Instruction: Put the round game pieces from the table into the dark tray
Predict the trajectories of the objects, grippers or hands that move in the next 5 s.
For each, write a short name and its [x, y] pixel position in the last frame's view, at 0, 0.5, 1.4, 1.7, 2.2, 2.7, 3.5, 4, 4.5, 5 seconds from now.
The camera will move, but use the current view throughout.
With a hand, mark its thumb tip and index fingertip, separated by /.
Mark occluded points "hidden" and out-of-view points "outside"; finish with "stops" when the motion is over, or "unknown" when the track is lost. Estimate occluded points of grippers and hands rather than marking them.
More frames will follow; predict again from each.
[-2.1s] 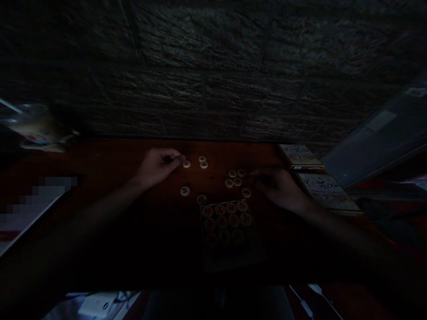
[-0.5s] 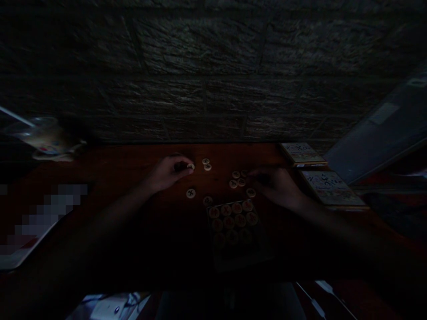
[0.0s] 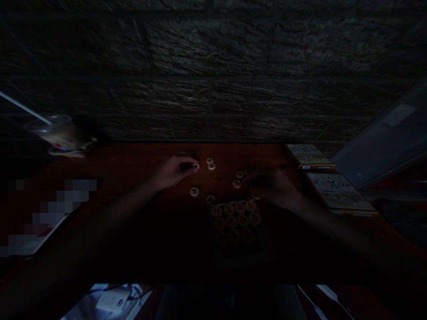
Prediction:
round wooden Chinese chess piece: [246, 182] [254, 172] [237, 178] [236, 181] [241, 184] [239, 186] [240, 180] stops
left hand: [198, 169]/[200, 166] [195, 158]/[195, 155] [240, 183]/[239, 178] [239, 183]/[241, 176] [243, 188]/[246, 177] [242, 187]/[247, 175] [240, 183]/[242, 173] [239, 181]/[242, 174] [244, 191]/[248, 182] [241, 179]/[243, 175]
right hand: [245, 186]/[245, 185] [248, 175]/[250, 174] [239, 178]/[238, 187] [237, 182]/[236, 185] [237, 180]/[239, 186] [235, 184]/[238, 185] [236, 188]/[238, 185] [236, 189]/[235, 185] [236, 187]/[239, 190] [235, 189]/[238, 179]

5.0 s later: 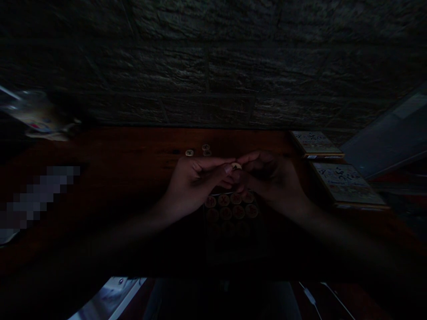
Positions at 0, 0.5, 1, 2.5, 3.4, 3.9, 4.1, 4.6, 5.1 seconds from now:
left hand: [238, 166]/[241, 162] [239, 169]/[242, 164] [235, 169]/[238, 159] [242, 184]/[240, 166] [242, 184]/[238, 167] [242, 187]/[239, 171] stops
right hand: [231, 177]/[235, 167] [231, 178]/[238, 171] [237, 166]/[234, 165] [235, 184]/[231, 163] stops

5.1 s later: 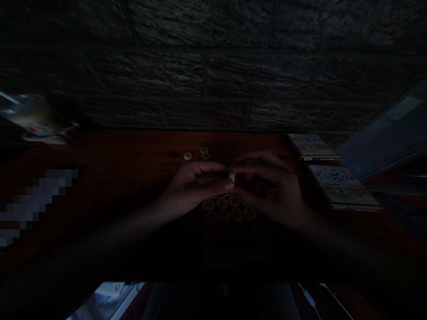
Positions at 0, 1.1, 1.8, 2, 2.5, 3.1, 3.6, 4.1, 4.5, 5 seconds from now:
left hand: [239, 188]/[238, 174] [238, 183]/[239, 171] [238, 188]/[238, 173] [236, 192]/[236, 173] [233, 180]/[233, 169] [236, 181]/[233, 172] [232, 184]/[236, 173] [236, 186]/[238, 170] [233, 175]/[237, 169] [230, 171]/[242, 165]
right hand: [231, 189]/[230, 172] [231, 191]/[229, 170] [230, 191]/[228, 174] [231, 191]/[229, 174] [233, 186]/[229, 168] [230, 182]/[233, 175] [228, 183]/[234, 181] [233, 178]/[234, 180] [230, 184]/[229, 172] [230, 190]/[227, 172]

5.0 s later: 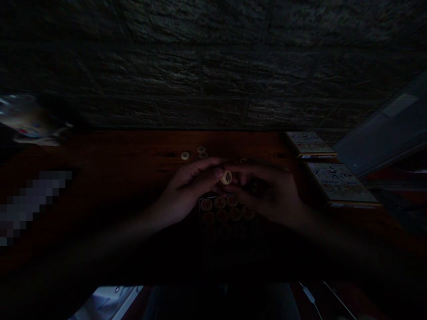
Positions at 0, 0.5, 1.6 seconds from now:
left hand: [227, 171]/[240, 164] [229, 176]/[233, 172] [225, 196]/[233, 190]
right hand: [228, 189]/[224, 171] [230, 189]/[233, 175] [264, 233]/[250, 231]

